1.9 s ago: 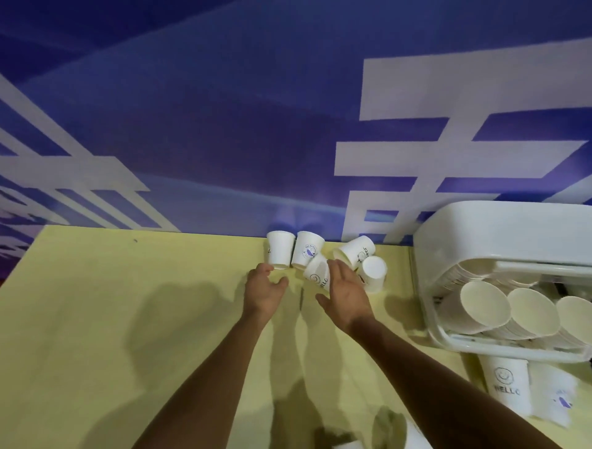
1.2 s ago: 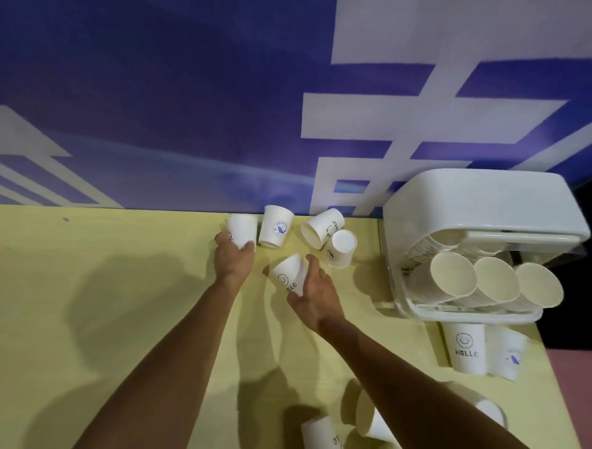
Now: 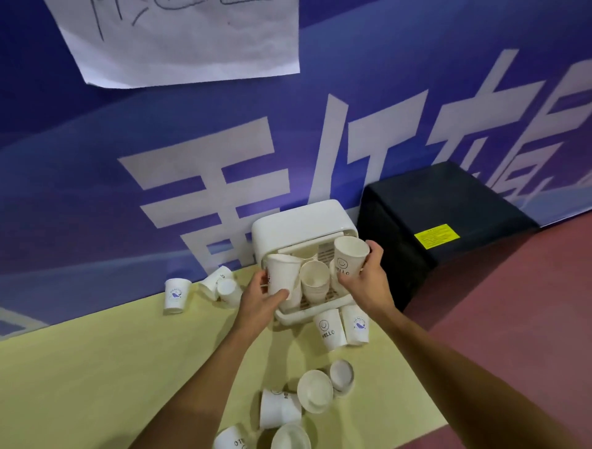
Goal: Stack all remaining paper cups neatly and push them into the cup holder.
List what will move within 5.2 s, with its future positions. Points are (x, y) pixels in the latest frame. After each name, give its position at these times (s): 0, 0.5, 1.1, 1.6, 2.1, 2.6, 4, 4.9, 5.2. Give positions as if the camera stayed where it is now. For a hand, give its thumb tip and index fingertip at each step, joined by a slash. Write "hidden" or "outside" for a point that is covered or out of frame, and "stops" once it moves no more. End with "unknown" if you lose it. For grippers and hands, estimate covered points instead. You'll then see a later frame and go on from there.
white paper cup: (283, 276) (294, 292) (301, 300) (306, 298) (351, 264) (347, 267) hidden hidden hidden
stack of white paper cups: (341, 281) (341, 281) (341, 281) (341, 281) (343, 279) (345, 277) (346, 271) (335, 257) (337, 256)
left hand: (286, 292)/(275, 272) (298, 313)/(283, 289) (304, 321)/(290, 296) (311, 317)/(298, 293) (312, 329)/(303, 310) (294, 333)/(289, 322) (273, 356)/(267, 346) (278, 353)/(271, 341) (278, 347)/(272, 334)
right hand: (336, 274)/(362, 243) (341, 274)/(360, 242) (341, 275)/(353, 248) (322, 285)/(332, 271) (343, 267)/(358, 241) (340, 276)/(353, 249) (336, 287)/(357, 263) (326, 267)/(344, 243) (329, 267)/(347, 240)

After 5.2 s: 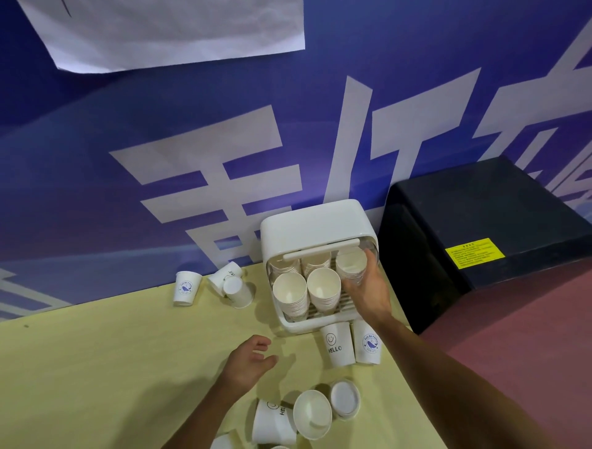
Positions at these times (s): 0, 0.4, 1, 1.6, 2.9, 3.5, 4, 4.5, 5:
paper cup with blue logo: (187, 287) (187, 287) (187, 287) (185, 286) (257, 346) (289, 343) (289, 349) (294, 346) (324, 331)
paper cup with blue logo: (237, 291) (237, 291) (237, 291) (232, 289) (307, 344) (363, 287) (353, 286) (357, 294) (357, 297)
left hand: (276, 360)/(272, 344) (276, 355)/(270, 343) (206, 358)/(200, 348) (184, 301)/(170, 290) (255, 364)/(242, 334) (290, 365)/(279, 335) (292, 370)/(281, 342) (300, 367)/(287, 337) (327, 354)/(313, 319)
right hand: (340, 278)/(363, 248) (341, 309)/(358, 283) (227, 332)/(241, 306) (220, 301)/(236, 276) (302, 356)/(326, 338) (356, 306)/(375, 272) (349, 303)/(365, 271) (349, 301)/(368, 279) (316, 332)/(334, 306)

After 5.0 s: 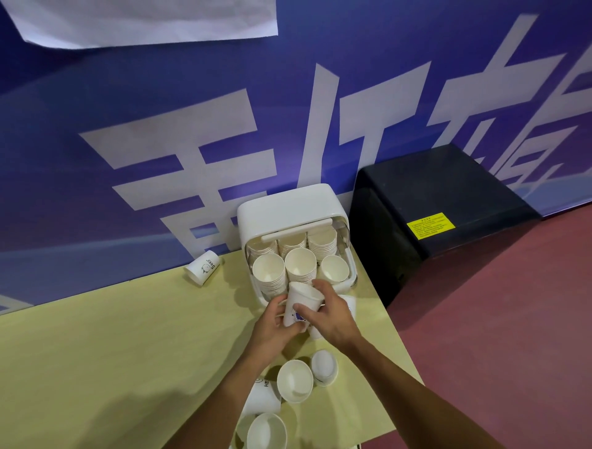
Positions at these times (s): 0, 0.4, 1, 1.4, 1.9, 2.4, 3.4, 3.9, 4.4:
paper cup with blue logo: (302, 305) (348, 261) (331, 270) stops
white HELLO smiley paper cup: (295, 380) (295, 380) (295, 380) (295, 380) (295, 380) (295, 380) (300, 373) (289, 346) (289, 325)
paper cup with blue logo: (324, 367) (324, 367) (324, 367) (324, 367) (324, 367) (324, 367) (325, 368) (329, 350) (339, 303)
left hand: (307, 323)/(292, 294) (294, 331)/(281, 312) (289, 335)/(277, 316) (286, 338)/(274, 320) (284, 338)/(273, 320) (288, 332)/(277, 313) (307, 402)/(298, 353) (301, 361)/(285, 326) (301, 339)/(277, 309)
right hand: (296, 305)/(311, 281) (336, 269)/(361, 246) (321, 279)/(339, 255) (326, 278)/(335, 253) (326, 278)/(338, 251) (325, 280)/(340, 261) (326, 384)/(324, 354) (332, 342)/(344, 324) (340, 309)/(355, 315)

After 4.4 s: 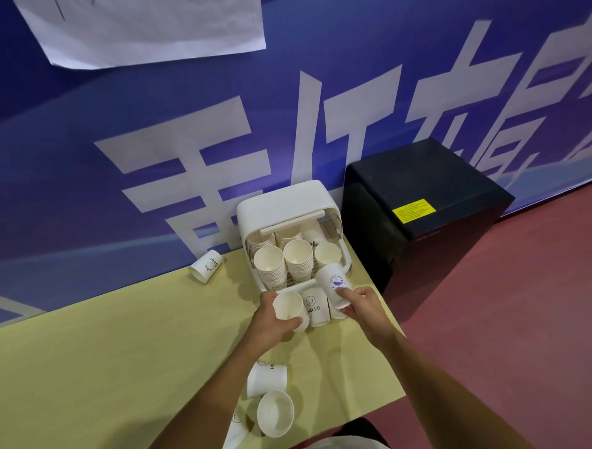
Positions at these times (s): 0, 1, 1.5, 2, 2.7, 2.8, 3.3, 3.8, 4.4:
white HELLO smiley paper cup: (290, 310) (291, 295) (292, 284) (322, 271) (328, 243) (327, 244) (328, 252) stops
paper cup with blue logo: (335, 285) (325, 238) (328, 246) (328, 246) hidden hidden hidden hidden hidden
left hand: (301, 319)/(278, 295) (302, 301)/(284, 280) (302, 287)/(286, 270) (312, 290)/(292, 276) (297, 306)/(284, 298) (297, 307)/(286, 299) (299, 314)/(288, 308) (275, 368)/(269, 343) (266, 376)/(259, 351)
right hand: (336, 290)/(350, 296) (319, 257)/(332, 236) (313, 285)/(319, 257) (313, 287)/(323, 259) (318, 251)/(337, 232) (318, 252)/(337, 232) (327, 279)/(341, 263) (307, 317)/(315, 298) (303, 315)/(316, 302)

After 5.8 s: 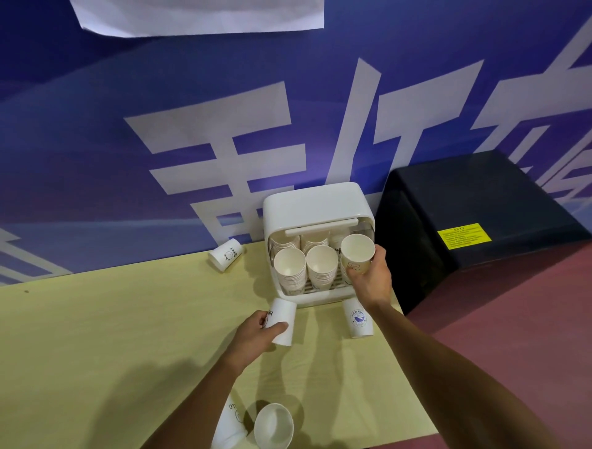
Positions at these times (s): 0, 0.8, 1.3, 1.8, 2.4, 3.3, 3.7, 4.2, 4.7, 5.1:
paper cup with bear print: (226, 255) (226, 255) (226, 255) (226, 255) (226, 255) (226, 255) (226, 255) (227, 252) (230, 258) (238, 286)
paper cup with blue logo: (358, 318) (358, 318) (358, 318) (358, 318) (358, 318) (352, 309) (336, 313) (288, 315) (282, 325) (294, 326)
white HELLO smiley paper cup: (281, 321) (304, 316) (334, 279) (357, 256) (355, 263) stops
left hand: (285, 323)/(278, 320) (301, 300)/(306, 307) (295, 296)/(301, 310) (289, 312)/(288, 321) (288, 318)/(288, 326) (269, 299)/(266, 301) (258, 294)/(254, 298) (236, 269)/(215, 251) (233, 268)/(221, 254) (242, 286)/(225, 278)
right hand: (347, 269)/(369, 248) (321, 329)/(311, 292) (335, 299)/(349, 276) (348, 272)/(366, 251) (346, 279)/(370, 263) (342, 320)/(366, 309) (330, 323)/(351, 310) (284, 332)/(298, 308) (278, 344)/(293, 317) (289, 343)/(305, 316)

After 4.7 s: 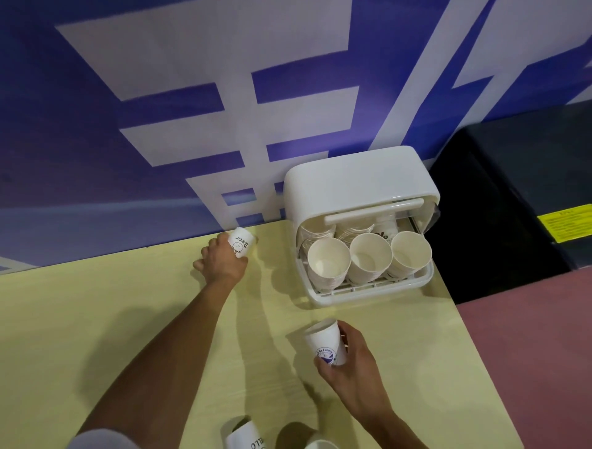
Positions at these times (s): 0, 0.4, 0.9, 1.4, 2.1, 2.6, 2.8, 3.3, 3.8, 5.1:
paper cup with bear print: (239, 243) (254, 282) (294, 330) (309, 343) (362, 334) (428, 247) (417, 245) (416, 253) stops
paper cup with blue logo: (326, 343) (350, 356) (467, 273) (447, 255) (431, 261) hidden hidden hidden hidden hidden
white HELLO smiley paper cup: (245, 438) (245, 438) (245, 438) (245, 438) (245, 438) (245, 438) (245, 438) (245, 438) (245, 438) (273, 421)
white paper cup: (321, 445) (321, 445) (321, 445) (321, 445) (321, 445) (321, 445) (321, 445) (321, 445) (321, 445) outside
left hand: (244, 258)/(227, 240) (261, 285)/(237, 272) (300, 325)/(290, 321) (314, 343)/(297, 338) (372, 314)/(363, 314) (349, 328)/(345, 336) (338, 331)/(334, 340) (330, 337)/(326, 344) (307, 357)/(303, 360) (263, 410)/(251, 407)
right hand: (318, 361)/(332, 325) (333, 363)/(350, 326) (418, 274)/(448, 246) (410, 261)/(440, 225) (374, 353)/(371, 305) (424, 268)/(450, 233) (412, 266)/(437, 239) (408, 274)/(439, 241) (360, 355)/(375, 314) outside/(320, 419)

